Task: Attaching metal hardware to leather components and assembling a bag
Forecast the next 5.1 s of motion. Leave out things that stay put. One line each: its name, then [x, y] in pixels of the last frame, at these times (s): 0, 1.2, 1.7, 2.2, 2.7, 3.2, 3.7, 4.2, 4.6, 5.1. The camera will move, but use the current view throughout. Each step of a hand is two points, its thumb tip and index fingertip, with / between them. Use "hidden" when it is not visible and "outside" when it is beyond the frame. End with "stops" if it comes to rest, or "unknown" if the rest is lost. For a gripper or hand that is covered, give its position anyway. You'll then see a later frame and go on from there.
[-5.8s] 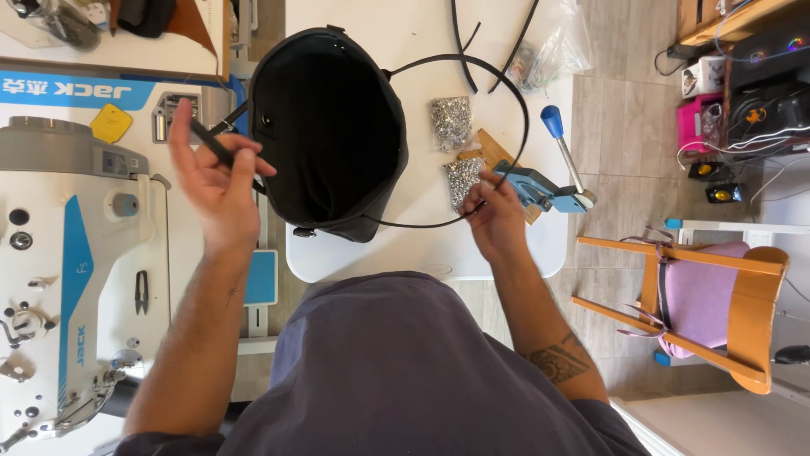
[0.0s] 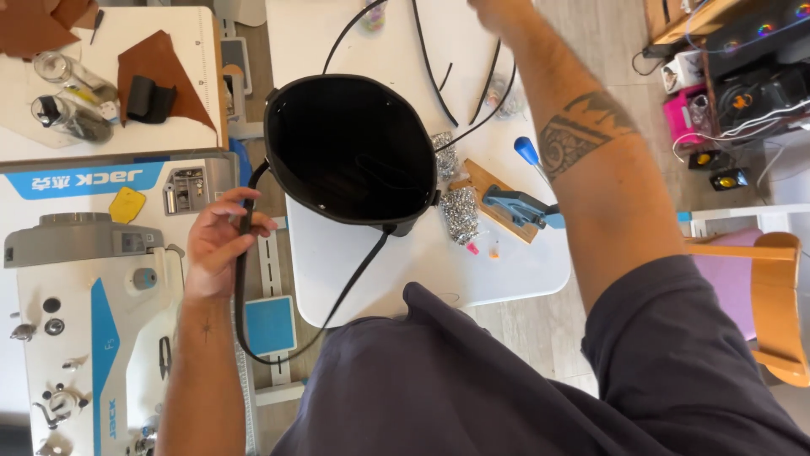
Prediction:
black leather bag: [352, 152] [340, 147] [338, 151] [327, 176] [325, 177] [323, 176] [319, 183] stops
left hand: [253, 237]/[245, 214] [311, 192]/[326, 222] [308, 204]/[321, 217] [325, 182]/[336, 209] [327, 173]/[340, 202] [326, 170]/[338, 205] [305, 192]/[297, 193] [361, 210]/[341, 235] [439, 282]/[410, 295] [440, 256]/[439, 242]
right hand: [465, 6]/[483, 6] [415, 135]/[418, 119] [388, 108]/[399, 83] [354, 163]/[344, 159] [350, 174]/[341, 166] [348, 180]/[343, 170] [498, 169]/[488, 166] [445, 288]/[443, 278] [476, 265]/[485, 253] [485, 244]/[486, 232]

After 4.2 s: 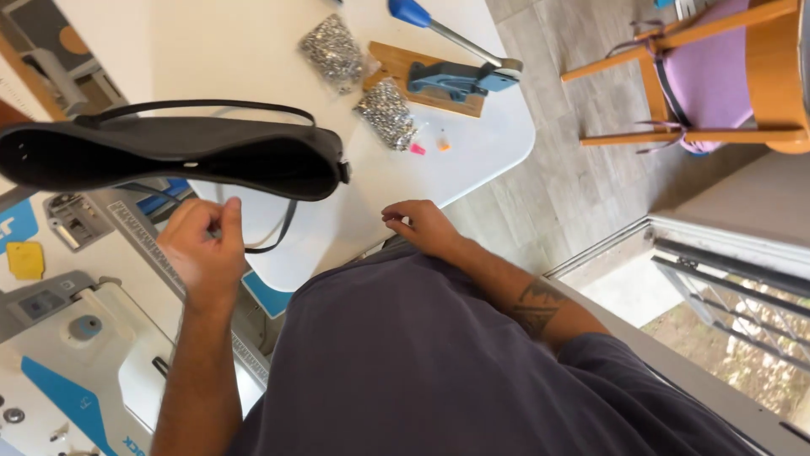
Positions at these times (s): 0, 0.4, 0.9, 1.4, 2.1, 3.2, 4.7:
plastic bag of silver rivets: [386, 114] [386, 114] [386, 114] [384, 115] [382, 110] [386, 133] [356, 192]
left hand: [233, 195]/[226, 233] [364, 233]/[339, 260] [385, 179]/[377, 165] [388, 161]/[389, 161] [386, 163]/[385, 161] [380, 158]/[376, 165] [345, 221]/[345, 226]
right hand: [391, 222]/[385, 212] [425, 174]/[431, 158] [428, 146]/[423, 133] [415, 133]/[423, 138] [405, 119]/[414, 122] [403, 114]/[409, 117] [345, 132]/[345, 129]

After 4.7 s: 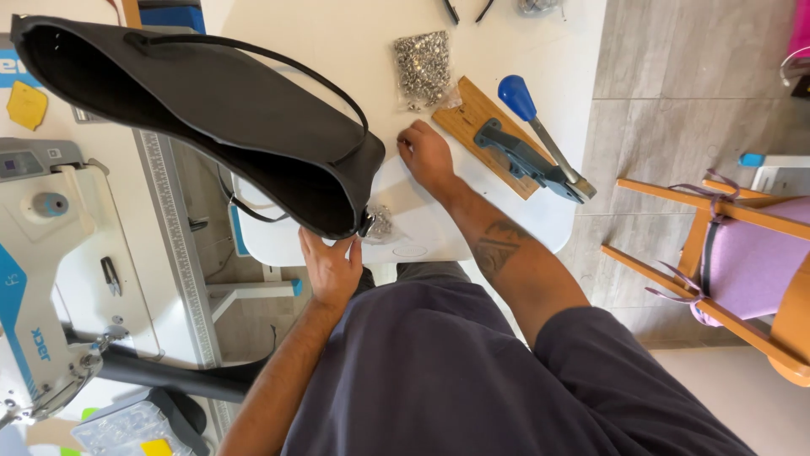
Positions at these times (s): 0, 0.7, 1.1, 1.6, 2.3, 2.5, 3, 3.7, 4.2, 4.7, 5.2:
plastic bag of silver rivets: [378, 224] [366, 223] [365, 229] [371, 239] hidden hidden hidden hidden [371, 236] [365, 230] [364, 237]
plastic bag of silver rivets: [423, 68] [423, 68] [423, 68] [423, 68] [419, 75] [420, 73] [420, 64] [419, 73] [421, 75] [433, 132] [376, 241]
right hand: [399, 147]/[400, 144] [377, 238]/[378, 236] [379, 227]/[386, 222] [423, 115]/[428, 115] [420, 120]/[424, 118] [416, 114]/[417, 105] [421, 98]/[414, 100] [430, 115]/[435, 113] [439, 70]/[443, 73] [443, 144]/[450, 145] [385, 236]/[391, 233]

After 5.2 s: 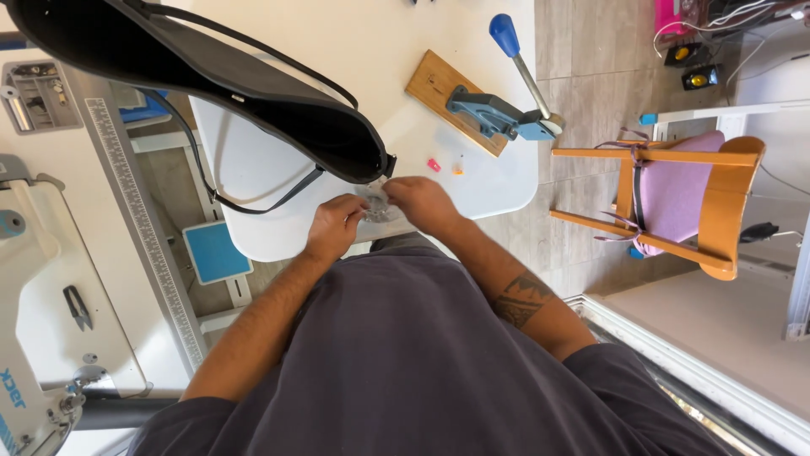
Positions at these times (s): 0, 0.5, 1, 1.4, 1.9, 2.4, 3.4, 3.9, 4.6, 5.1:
plastic bag of silver rivets: [368, 203] [368, 221] [374, 221] [379, 220] [370, 219] [373, 222] [357, 241] [350, 248] [332, 198] [334, 198]
small pink clip: [433, 165] [433, 165] [433, 165] [433, 165] [427, 163] hidden hidden hidden hidden [430, 204]
left hand: [366, 208]/[366, 211] [361, 204]/[355, 212] [372, 217]/[366, 206] [376, 213]/[373, 210] [360, 212]/[358, 207] [364, 212]/[362, 203] [360, 208]/[364, 190] [362, 201]/[359, 211] [375, 211]/[366, 216] [372, 209]/[364, 218]
right hand: [387, 199]/[392, 195] [373, 232]/[383, 205] [390, 207]/[392, 213] [414, 196]/[420, 189] [425, 168]/[430, 164] [401, 206]/[400, 193] [408, 200]/[404, 198] [408, 204]/[403, 201] [407, 209]/[410, 204] [435, 210]/[438, 198]

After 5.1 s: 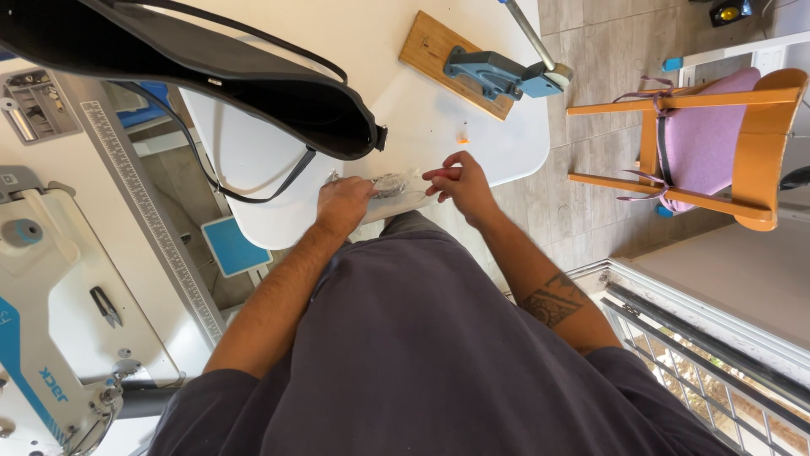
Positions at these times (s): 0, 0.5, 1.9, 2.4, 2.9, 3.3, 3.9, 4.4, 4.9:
plastic bag of silver rivets: [333, 179] [332, 179] hidden hidden hidden hidden hidden [373, 196] [384, 199]
plastic bag of silver rivets: [390, 189] [380, 191] [382, 185] [380, 180] [384, 182] [383, 187] [452, 112] [449, 115] [475, 102]
small pink clip: [430, 175] [385, 185] [376, 179] [372, 176] [376, 177] [379, 181] [456, 106] [458, 114] [483, 90]
left hand: [373, 187]/[366, 197] [368, 186]/[369, 195] [368, 182]/[364, 188] [366, 181]/[358, 184] [366, 183]/[364, 184] [371, 186]/[366, 187] [374, 178]/[366, 168] [367, 200]/[376, 173] [376, 194]/[380, 190]
right hand: [437, 181]/[439, 168] [387, 183]/[382, 177] [412, 350]/[385, 326] unknown

